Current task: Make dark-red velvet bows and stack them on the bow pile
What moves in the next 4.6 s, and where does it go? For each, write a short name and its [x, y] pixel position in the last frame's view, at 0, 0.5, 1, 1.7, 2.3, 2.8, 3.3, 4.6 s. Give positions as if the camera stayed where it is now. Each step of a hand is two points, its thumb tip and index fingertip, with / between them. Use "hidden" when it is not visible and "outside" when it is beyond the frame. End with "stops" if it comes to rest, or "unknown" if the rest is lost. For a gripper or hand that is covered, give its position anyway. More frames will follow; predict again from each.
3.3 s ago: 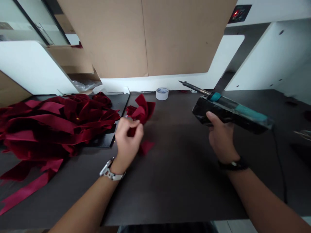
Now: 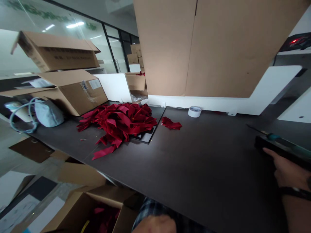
dark-red velvet bow: hidden [142, 128] [139, 125] [200, 149] [194, 165] [192, 163] [192, 164] [196, 163]
short dark-red velvet strip: hidden hidden hidden hidden hidden hidden [171, 121] [196, 146]

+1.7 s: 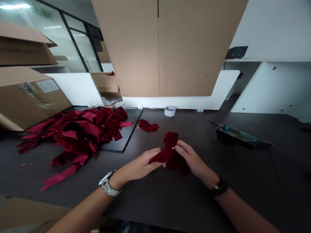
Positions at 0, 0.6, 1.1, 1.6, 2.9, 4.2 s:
dark-red velvet bow: [172, 152] [169, 168] stops
short dark-red velvet strip: hidden hidden hidden [147, 124] [170, 148] [169, 149]
left hand: [164, 165]/[165, 167] [148, 127]/[148, 128] [149, 127]/[148, 125] [150, 126]/[150, 127] [170, 151]/[170, 149] [170, 150]/[168, 151]
right hand: [173, 146]/[174, 151] [169, 156]/[167, 158] [171, 150]/[170, 153] [171, 151]/[170, 155] [171, 153]/[169, 154] [171, 150]/[173, 151]

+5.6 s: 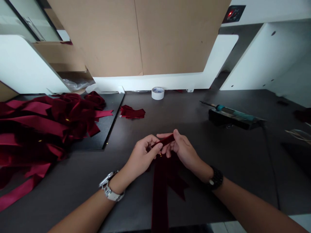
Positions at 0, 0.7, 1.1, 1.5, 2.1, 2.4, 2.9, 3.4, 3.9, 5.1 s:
dark-red velvet bow: [162, 162] [160, 161] [159, 157] [161, 160] [161, 158] [161, 157] [161, 156] [160, 154] [162, 153] [156, 145]
short dark-red velvet strip: [167, 140] [171, 137] [165, 148] [168, 151] [167, 151] [166, 148] [164, 147] [162, 145] [164, 143] [155, 144]
left hand: [163, 144]/[160, 148] [155, 160]/[155, 153] [154, 155]/[155, 146] [160, 155]/[160, 149] [164, 154]/[161, 147] [161, 156]/[161, 149] [164, 160]/[161, 151] [161, 158]/[159, 147] [160, 155]/[159, 144] [158, 142]/[153, 146]
right hand: [174, 129]/[158, 139] [169, 139]/[168, 141] [164, 154]/[162, 154] [166, 158]/[167, 157] [165, 157]/[165, 156] [165, 154]/[164, 153] [162, 152]/[162, 151] [162, 145]/[163, 149] [162, 143]/[164, 146] [163, 159]/[159, 147]

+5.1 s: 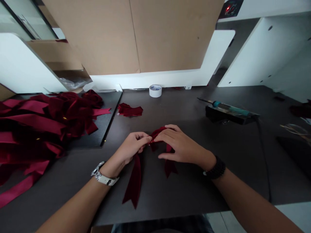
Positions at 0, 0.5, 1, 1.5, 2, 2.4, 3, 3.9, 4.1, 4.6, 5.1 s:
dark-red velvet bow: [152, 141] [154, 143] [158, 148] [152, 144] [154, 143] [153, 147] [155, 148] [158, 151] [158, 151] [145, 133] [145, 132]
short dark-red velvet strip: [151, 140] [155, 142] [158, 144] [151, 143] [155, 141] [156, 140] [158, 141] [160, 147] [160, 147] [141, 131] [140, 130]
left hand: [154, 138]/[150, 143] [159, 139]/[154, 145] [165, 146]/[160, 149] [155, 139]/[149, 143] [159, 139]/[155, 143] [159, 141]/[154, 144] [158, 141]/[155, 148] [161, 150]/[158, 148] [161, 149]/[158, 148] [144, 130]/[139, 130] [142, 129]/[138, 130]
right hand: [159, 154]/[155, 143] [159, 145]/[158, 148] [159, 143]/[161, 144] [159, 147]/[154, 148] [156, 144]/[156, 147] [156, 142]/[160, 145] [159, 143]/[162, 145] [160, 153]/[165, 147] [160, 152]/[165, 148] [197, 115]/[198, 118] [210, 116]/[225, 113]

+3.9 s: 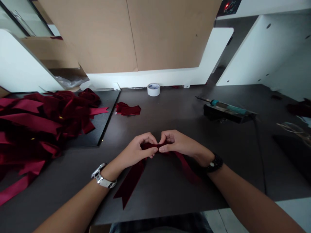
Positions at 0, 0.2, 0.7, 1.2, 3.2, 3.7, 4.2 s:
teal and black hot glue tool: [226, 111] [226, 111] [226, 111] [227, 112] [180, 132] stops
dark-red velvet bow: [155, 150] [156, 150] [143, 132] [143, 132] [119, 114] stops
short dark-red velvet strip: [158, 146] [158, 146] [139, 131] [138, 130] [113, 119] stops
left hand: [159, 149]/[156, 147] [158, 148]/[156, 147] [141, 129]/[136, 129] [139, 128]/[135, 129] [114, 119]/[111, 123] [113, 118]/[109, 122] [112, 118]/[107, 122]
right hand: [158, 152]/[163, 146] [157, 151]/[162, 147] [196, 114]/[196, 116] [208, 114]/[223, 112] [170, 140]/[172, 124] [173, 140]/[174, 123] [170, 140]/[174, 121]

